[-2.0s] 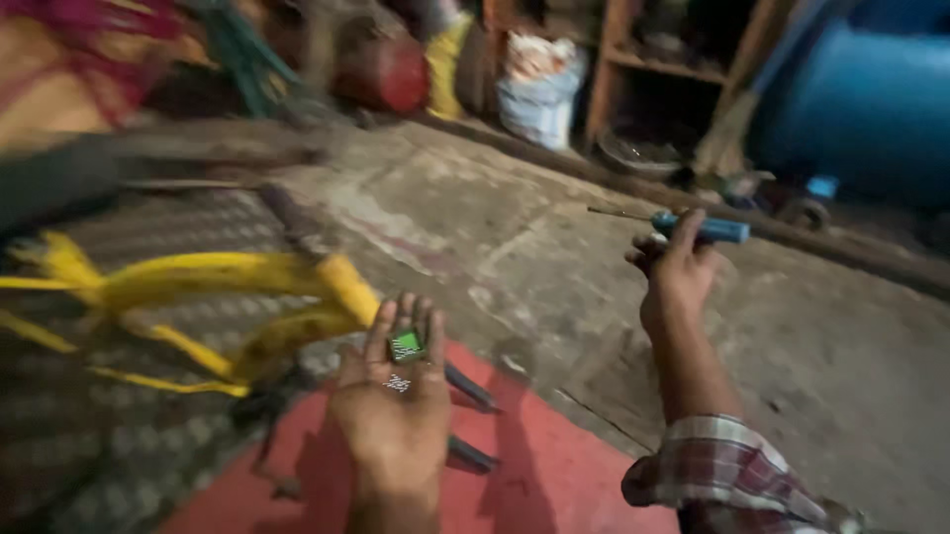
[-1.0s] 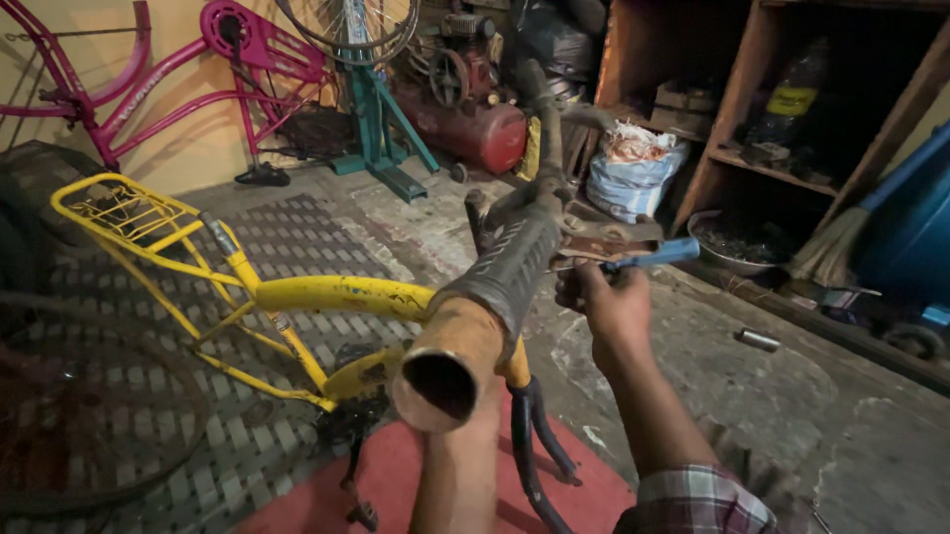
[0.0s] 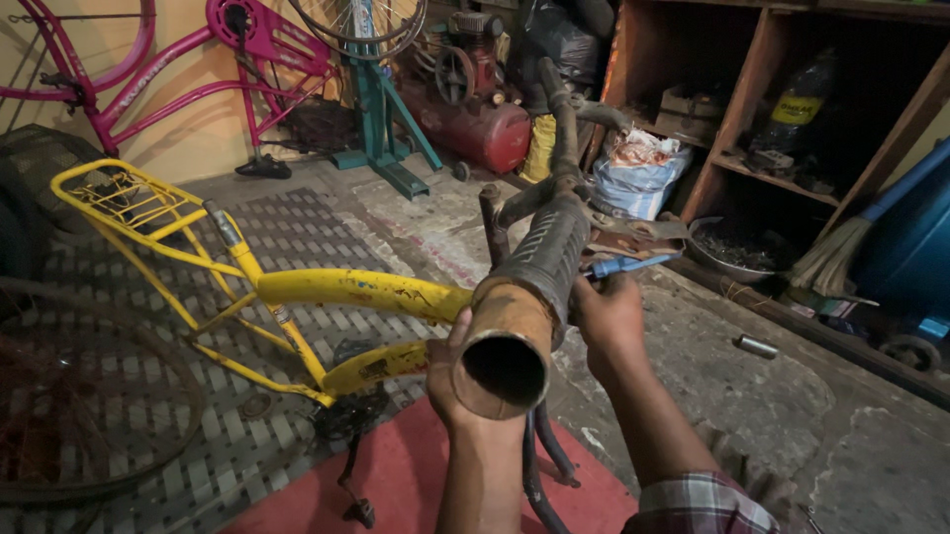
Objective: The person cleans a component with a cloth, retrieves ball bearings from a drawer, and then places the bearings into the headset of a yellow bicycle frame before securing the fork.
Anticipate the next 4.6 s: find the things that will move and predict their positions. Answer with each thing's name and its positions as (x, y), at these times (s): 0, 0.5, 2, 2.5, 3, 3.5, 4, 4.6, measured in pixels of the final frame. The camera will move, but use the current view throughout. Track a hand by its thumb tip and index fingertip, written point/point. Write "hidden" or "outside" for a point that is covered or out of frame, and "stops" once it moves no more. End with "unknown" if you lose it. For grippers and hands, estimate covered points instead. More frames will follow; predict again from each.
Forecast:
blue-handled screwdriver: (609, 268) (620, 273) (594, 313) hidden hidden hidden hidden hidden
yellow bicycle frame with fork and handlebar: (356, 298) (356, 298) (356, 298) (356, 298) (355, 289) (362, 283) (378, 284) (421, 286)
small green bearing packet: hidden hidden (433, 333) (407, 332) (387, 336) (361, 338) (324, 339) (331, 337)
bunch of loose steel ball bearings: hidden hidden (429, 367) (403, 368) (384, 372) (359, 371) (323, 378) (327, 377)
left hand: (439, 332)/(473, 307) (436, 339)/(466, 312) (377, 333)/(414, 294) (337, 344)/(388, 295) (317, 342)/(365, 304) (297, 338)/(337, 303) (243, 347)/(297, 306) (254, 348)/(311, 305)
right hand: (572, 273)/(575, 269) (582, 284)/(585, 280) (567, 338)/(571, 341) (550, 394)/(567, 368) (501, 380)/(517, 361) (490, 360)/(500, 363) (493, 351)/(503, 350) (504, 340)/(504, 366)

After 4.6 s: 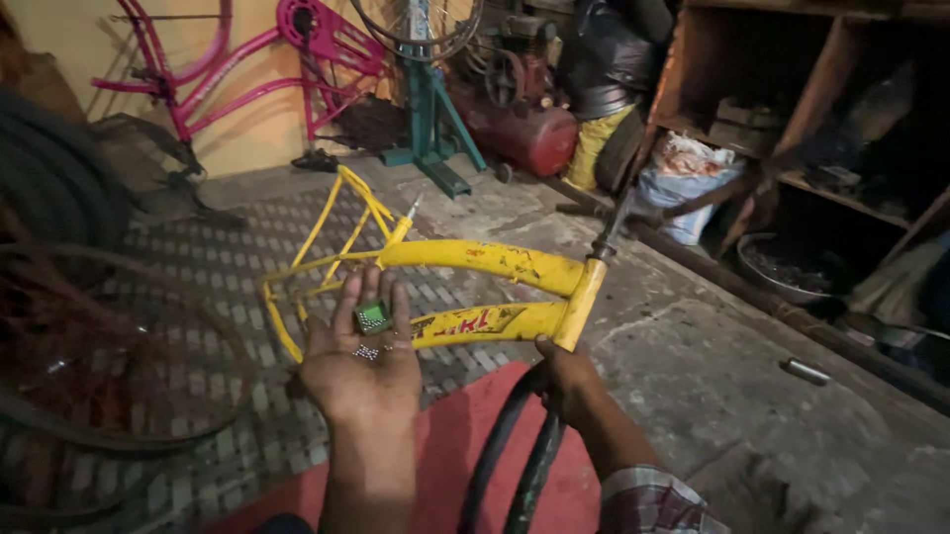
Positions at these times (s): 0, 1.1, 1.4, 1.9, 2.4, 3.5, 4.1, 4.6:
yellow bicycle frame with fork and handlebar: (460, 274) (482, 298) (480, 291) (468, 269) (451, 256) (438, 257) (428, 269) (422, 282)
small green bearing packet: (373, 316) (394, 323) (408, 326) (437, 331) (504, 390) (463, 392) (435, 412) (424, 410)
bunch of loose steel ball bearings: (367, 353) (383, 360) (397, 364) (426, 370) (493, 422) (459, 426) (431, 448) (421, 442)
left hand: (304, 320)/(356, 284) (321, 312)/(381, 284) (337, 314)/(399, 283) (372, 319)/(425, 290) (453, 369)/(495, 355) (419, 373)/(448, 348) (371, 392)/(426, 373) (359, 385)/(420, 378)
right hand: (540, 337)/(539, 364) (576, 345)/(549, 356) (573, 332)/(549, 336) (548, 302)/(545, 297) (528, 280)/(517, 287) (505, 286)/(516, 253) (482, 311)/(447, 296) (473, 348)/(464, 330)

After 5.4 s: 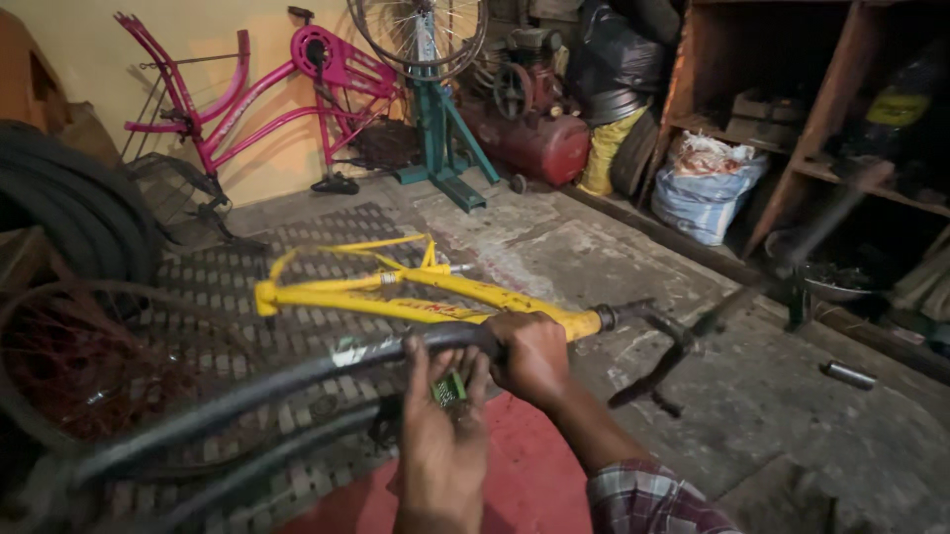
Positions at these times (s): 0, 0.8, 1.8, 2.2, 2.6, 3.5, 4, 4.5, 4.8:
yellow bicycle frame with fork and handlebar: (423, 301) (472, 241) (527, 256) (523, 260) (524, 264) (530, 267) (530, 267) (534, 251) (535, 250)
small green bearing packet: (448, 390) (585, 341) (547, 378) (542, 386) (539, 395) (570, 435) (576, 413) (572, 420) (570, 419)
bunch of loose steel ball bearings: hidden hidden (543, 402) (539, 412) (535, 422) (561, 460) (568, 437) stops
left hand: (409, 349)/(440, 361) (559, 293)/(571, 303) (522, 344)/(548, 342) (513, 353)/(542, 349) (506, 356)/(537, 354) (510, 408)/(566, 392) (532, 391)/(574, 378) (527, 399)/(567, 385) (524, 399)/(564, 385)
right hand: (484, 356)/(489, 344) (582, 332)/(576, 339) (593, 375)/(596, 361) (598, 385)/(602, 374) (616, 408)/(639, 363) (655, 431)/(659, 416) (660, 437)/(678, 406) (607, 407)/(627, 387) (610, 400)/(630, 390)

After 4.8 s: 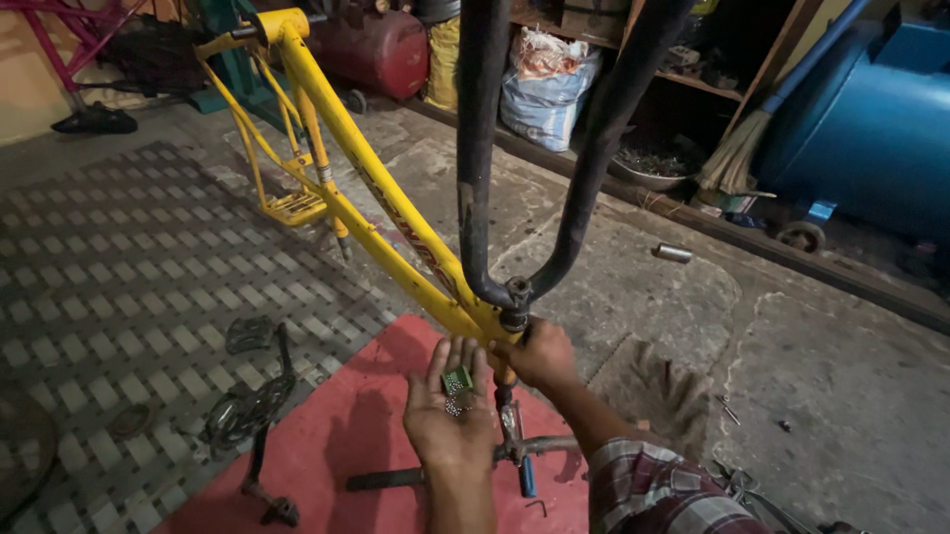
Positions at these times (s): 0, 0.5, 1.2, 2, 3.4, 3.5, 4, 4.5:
yellow bicycle frame with fork and handlebar: (383, 193) (381, 193) (386, 200) (376, 186) (402, 193) (407, 194) stops
small green bearing packet: (457, 380) (456, 375) (462, 347) (461, 360) (474, 354) stops
bunch of loose steel ball bearings: (453, 406) (451, 402) (457, 368) (462, 380) hidden hidden (468, 375) (467, 375)
left hand: (403, 372)/(445, 344) (407, 365)/(445, 340) (435, 328)/(458, 316) (445, 344)/(468, 336) (457, 339)/(482, 331) stops
right hand: (494, 345)/(511, 328) (493, 334)/(511, 320) (515, 346)/(536, 333) (513, 333)/(533, 313) (502, 418)/(517, 396) (505, 418)/(516, 414) (521, 415)/(528, 388) (503, 411)/(497, 370)

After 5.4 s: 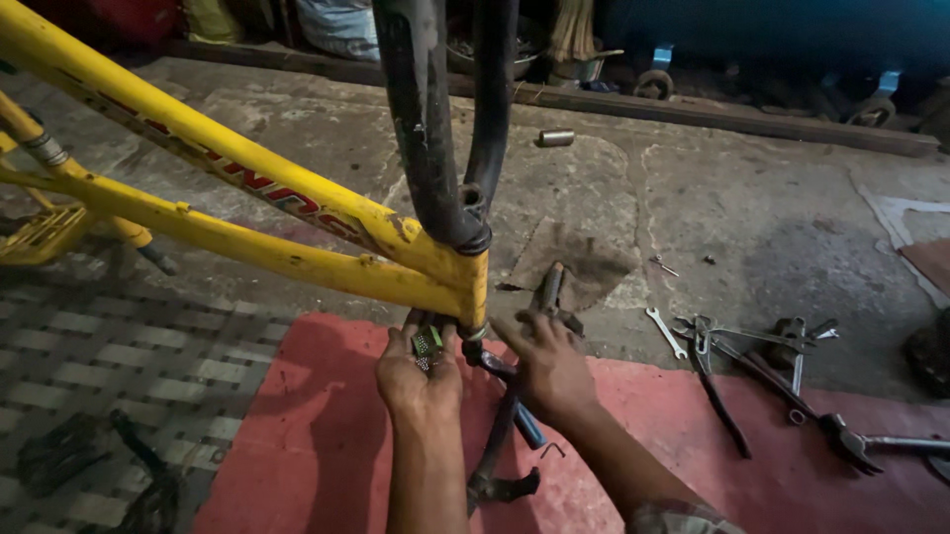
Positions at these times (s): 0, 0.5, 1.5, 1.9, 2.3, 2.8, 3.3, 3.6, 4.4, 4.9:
small green bearing packet: (426, 340) (416, 365) (584, 403) (579, 421) stops
right hand: (503, 367)/(500, 318) (429, 375)/(424, 334) (587, 411)/(598, 393) (585, 382)/(618, 351) (940, 87)/outside (495, 352)/(481, 337) (450, 365)/(441, 346) (656, 214)/(661, 197) (590, 273)/(582, 255) (446, 382)/(437, 366)

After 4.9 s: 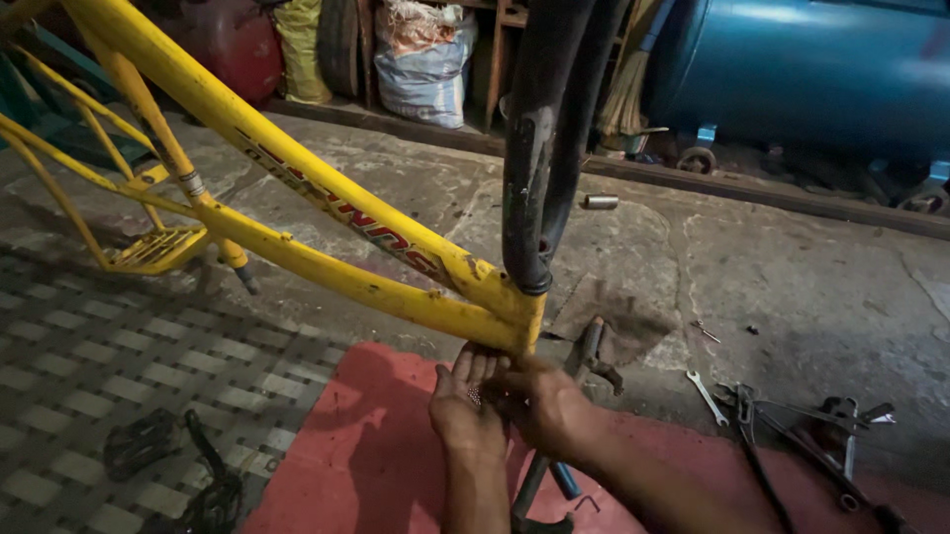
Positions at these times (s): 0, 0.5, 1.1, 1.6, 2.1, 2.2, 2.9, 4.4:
right hand: (498, 403)/(490, 388) (492, 409)/(475, 395) (553, 361)/(548, 363) (543, 366)/(541, 362) (543, 368)/(538, 360) (543, 364)/(537, 358) (536, 357)/(533, 357) (546, 391)/(537, 363)

